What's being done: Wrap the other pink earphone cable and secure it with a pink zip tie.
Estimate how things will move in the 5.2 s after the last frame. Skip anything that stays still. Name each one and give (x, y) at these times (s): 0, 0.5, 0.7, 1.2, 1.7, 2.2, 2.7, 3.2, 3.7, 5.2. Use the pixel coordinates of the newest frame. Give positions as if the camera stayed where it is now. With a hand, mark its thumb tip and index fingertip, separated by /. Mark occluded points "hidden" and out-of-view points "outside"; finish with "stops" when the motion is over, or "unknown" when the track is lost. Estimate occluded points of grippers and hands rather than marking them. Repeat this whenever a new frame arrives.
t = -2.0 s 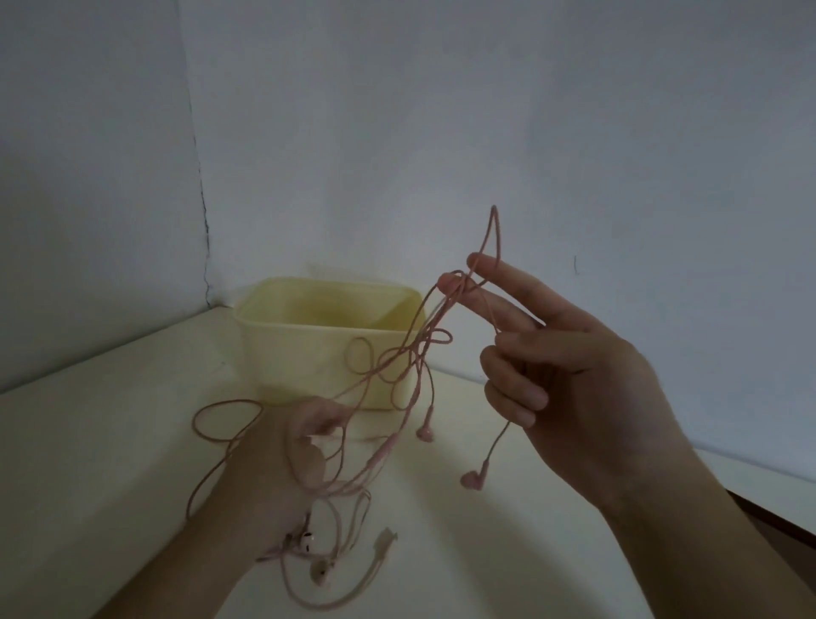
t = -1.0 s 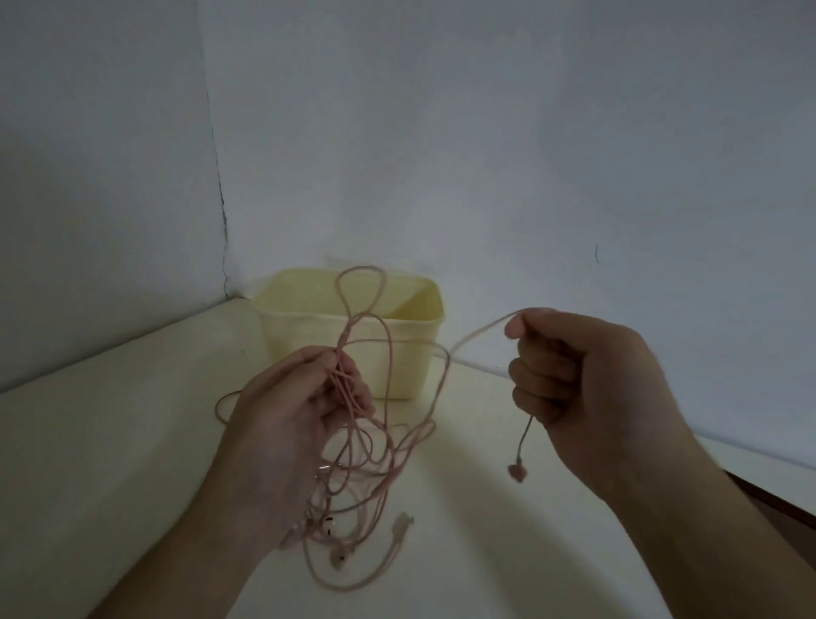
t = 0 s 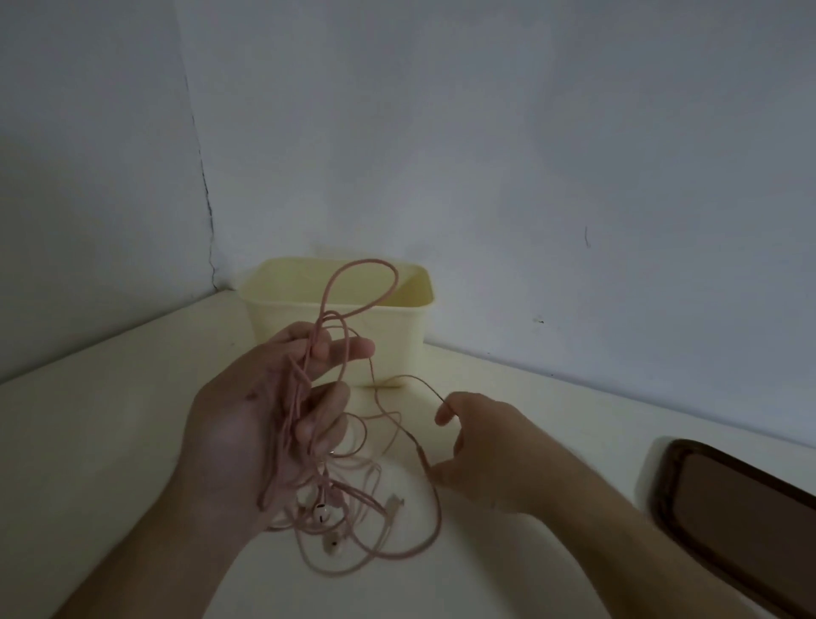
pink wired earphones: (334, 428) (333, 432) (335, 433) (336, 432) (315, 429) (318, 429) (374, 426) (396, 454) (379, 443) (372, 430)
left hand: (306, 351)/(333, 349) (323, 358)/(347, 358) (327, 357)/(349, 362) (323, 384)/(344, 369) (293, 335)/(316, 359) (291, 342)/(318, 362) (279, 371)/(301, 365) (393, 374)/(414, 396) (216, 284)/(189, 360) (239, 304)/(246, 364)
right hand: (425, 466)/(434, 418) (453, 385)/(459, 409) (414, 400)/(434, 425) (428, 382)/(431, 426) (416, 435)/(404, 447) (439, 449)/(442, 407) (530, 331)/(520, 337) (455, 365)/(421, 375) (533, 268)/(531, 331) (582, 255)/(544, 301)

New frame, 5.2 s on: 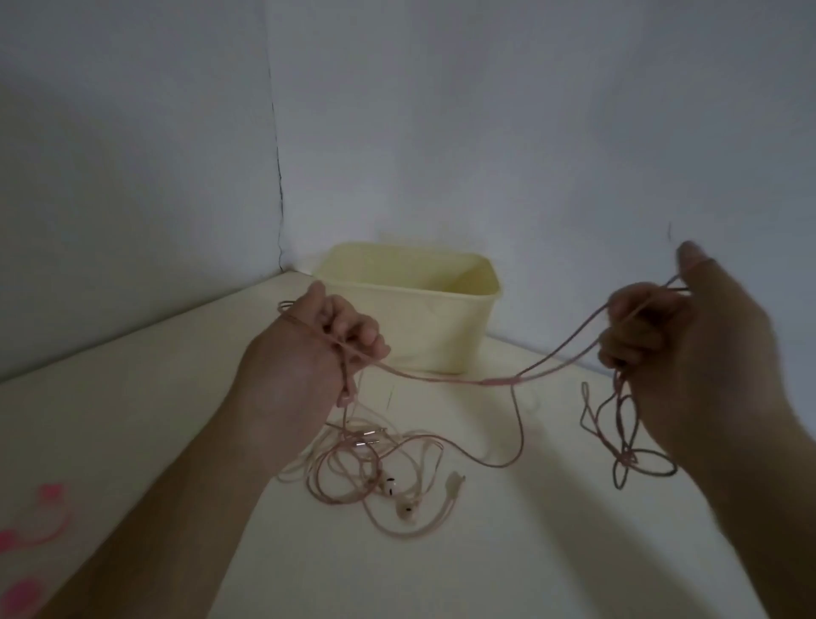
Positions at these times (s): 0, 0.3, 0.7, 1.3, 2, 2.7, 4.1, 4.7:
pink wired earphones: (446, 408) (439, 431) (430, 445) (429, 446) (415, 452) (408, 435) (425, 431) (431, 419)
left hand: (326, 281)/(333, 336) (335, 285)/(347, 312) (369, 307)/(382, 333) (382, 319)/(407, 318) (380, 313)/(405, 321) (247, 328)/(275, 337) (423, 347)/(421, 382) (394, 338)/(404, 361)
right hand: (677, 248)/(630, 294) (571, 289)/(556, 341) (537, 314)/(519, 371) (470, 380)/(457, 392) (418, 430)/(431, 429) (501, 352)/(517, 388) (500, 360)/(506, 355) (587, 310)/(571, 319)

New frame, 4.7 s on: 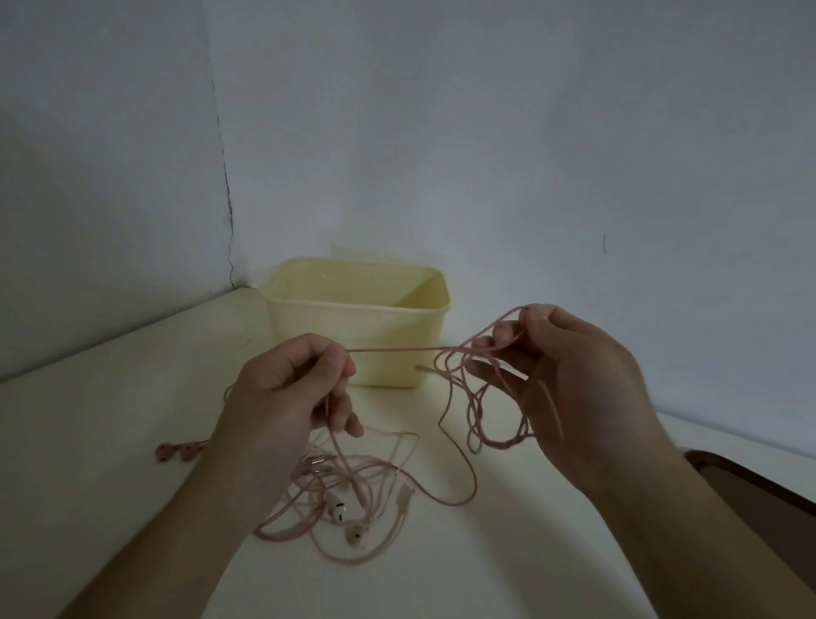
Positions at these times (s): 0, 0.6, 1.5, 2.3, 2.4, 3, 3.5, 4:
pink wired earphones: (376, 440) (370, 417) (367, 446) (339, 468) (341, 472) (346, 456) (380, 461) (342, 450)
left hand: (338, 358)/(348, 382) (267, 335)/(278, 352) (217, 349)/(209, 363) (297, 321)/(302, 344) (314, 336)/(327, 360) (252, 335)/(270, 345) (394, 394)/(400, 420) (238, 346)/(266, 359)
right hand: (526, 322)/(510, 333) (605, 303)/(607, 325) (753, 291)/(684, 322) (392, 440)/(387, 350) (362, 454)/(362, 345) (549, 309)/(539, 352) (410, 397)/(411, 416) (540, 345)/(528, 366)

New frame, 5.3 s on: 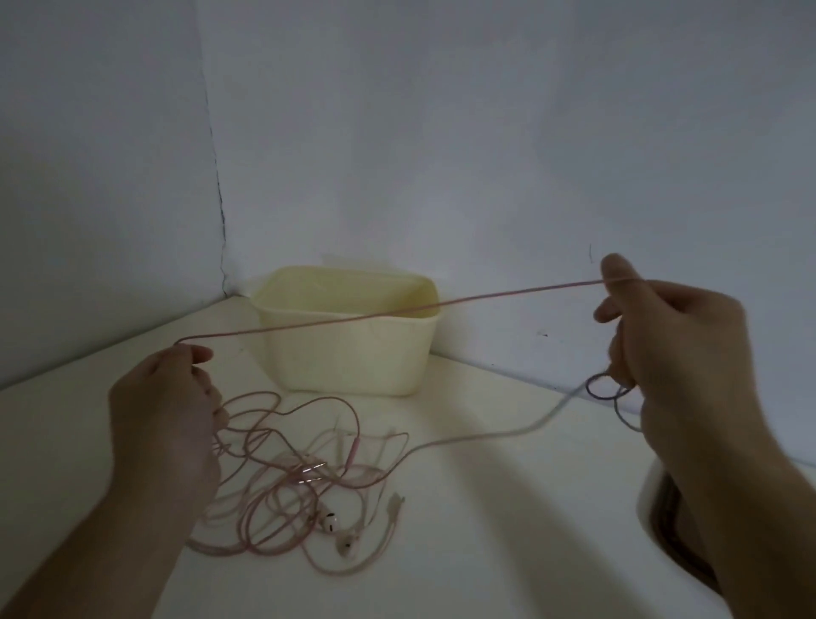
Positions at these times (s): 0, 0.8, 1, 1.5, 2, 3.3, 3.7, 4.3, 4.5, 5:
pink wired earphones: (312, 459) (328, 461) (354, 473) (325, 467) (311, 460) (367, 493) (364, 490) (320, 441) (318, 448) (315, 431)
left hand: (192, 362)/(207, 358) (273, 398)/(285, 373) (318, 415)/(353, 333) (284, 348)/(306, 374) (196, 344)/(217, 359) (342, 485)/(400, 401) (388, 385)/(406, 384) (248, 378)/(259, 393) (234, 382)/(232, 405) (239, 390)/(240, 413)
right hand: (619, 254)/(603, 317) (521, 300)/(505, 364) (442, 354)/(458, 416) (528, 363)/(484, 314) (632, 266)/(616, 303) (429, 400)/(438, 443) (396, 441)/(404, 457) outside/(542, 110) outside outside

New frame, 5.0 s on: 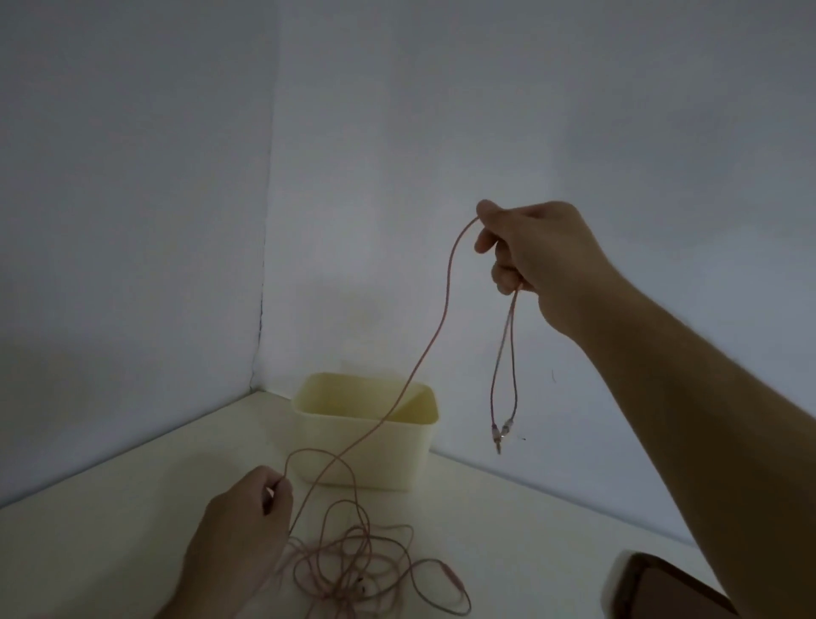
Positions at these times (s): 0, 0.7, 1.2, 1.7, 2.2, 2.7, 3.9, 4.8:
pink wired earphones: (357, 517) (365, 536) (386, 562) (365, 560) (337, 567) (347, 570) (381, 546) (380, 555)
left hand: (288, 484)/(289, 503) (295, 480)/(281, 490) (444, 437)/(444, 435) (382, 416)/(388, 447) (196, 470)/(211, 473) (209, 530)/(209, 547) (237, 492)/(213, 527) (323, 380)/(345, 422)
right hand: (484, 206)/(481, 247) (461, 315)/(445, 316) (404, 366)/(392, 364) (402, 448)/(401, 368) (462, 363)/(447, 362) (441, 316)/(420, 335) (557, 275)/(543, 314) (487, 397)/(463, 403)

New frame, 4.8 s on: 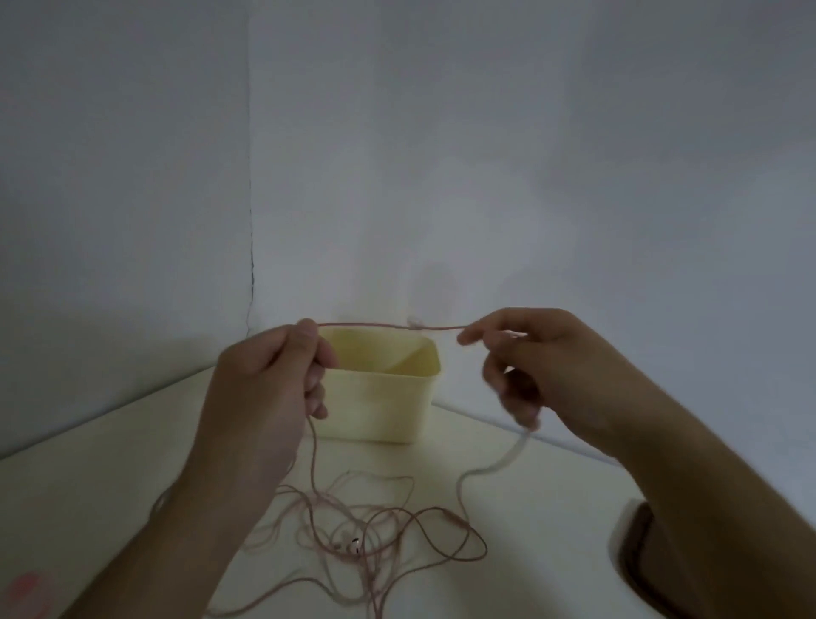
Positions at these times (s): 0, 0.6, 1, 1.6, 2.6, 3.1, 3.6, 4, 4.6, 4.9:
pink wired earphones: (376, 510) (398, 499) (384, 514) (366, 510) (339, 506) (341, 495) (353, 512) (360, 516) (372, 504) (367, 503)
left hand: (308, 324)/(333, 370) (288, 342)/(316, 355) (347, 353)/(379, 368) (249, 356)/(275, 362) (257, 388)/(279, 411) (237, 434)/(257, 446) (444, 397)/(466, 420) (418, 429)/(437, 372) (363, 379)/(371, 392) (342, 364)/(351, 374)
right hand: (495, 342)/(469, 349) (645, 283)/(656, 289) (470, 416)/(453, 330) (502, 374)/(496, 391) (580, 302)/(566, 330) (682, 260)/(681, 261) (466, 346)/(476, 368) (465, 361)/(475, 384) (612, 378)/(606, 393) (615, 438)/(609, 443)

